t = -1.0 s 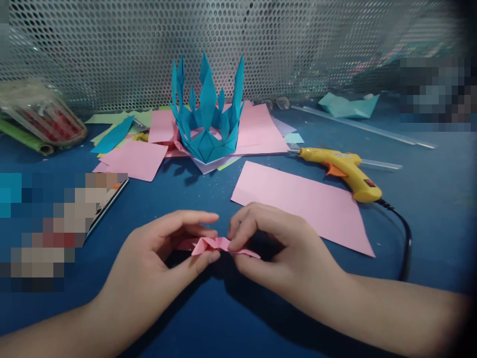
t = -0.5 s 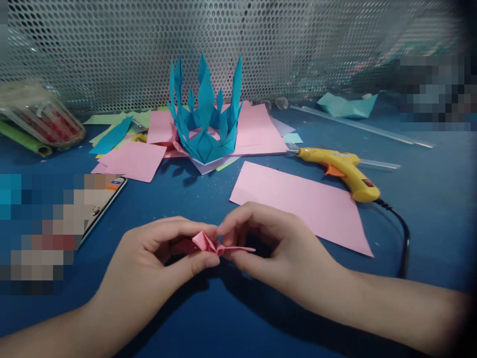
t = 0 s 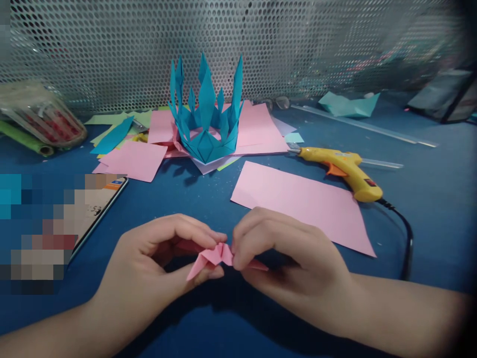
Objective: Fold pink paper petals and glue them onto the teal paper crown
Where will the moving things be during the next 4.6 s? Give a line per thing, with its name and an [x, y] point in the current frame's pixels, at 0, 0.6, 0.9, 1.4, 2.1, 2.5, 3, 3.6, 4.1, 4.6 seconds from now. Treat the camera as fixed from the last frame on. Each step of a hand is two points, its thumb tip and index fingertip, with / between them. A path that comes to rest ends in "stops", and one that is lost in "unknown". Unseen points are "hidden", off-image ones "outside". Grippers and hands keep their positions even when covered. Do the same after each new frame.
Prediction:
folded pink paper flower: [220, 256] [220, 260] [218, 256] [209, 256] [210, 242] [212, 243] [212, 237] [221, 232] [215, 235] [219, 242]
left hand: [244, 263]/[248, 258] [237, 258]/[232, 263] [239, 254]/[237, 264] [249, 261]/[249, 252] [251, 254]/[238, 214] [250, 251]/[242, 206] [234, 228]/[229, 199] [230, 242]/[240, 249] [222, 247]/[233, 267] [238, 235]/[227, 213]
right hand: [267, 254]/[265, 278] [266, 254]/[266, 283] [265, 264]/[266, 292] [254, 258]/[247, 247] [242, 253]/[250, 252] [243, 253]/[251, 252] [247, 249]/[247, 249] [259, 251]/[249, 256] [257, 249]/[248, 255] [254, 249]/[251, 270]

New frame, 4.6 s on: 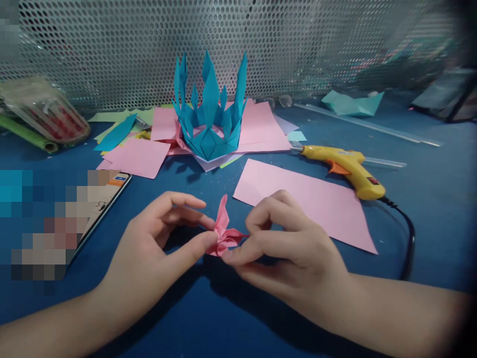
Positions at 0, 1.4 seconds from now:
left hand: [242, 230]/[230, 209] [234, 239]/[237, 218]
right hand: [258, 243]/[255, 263] [252, 240]/[241, 240]

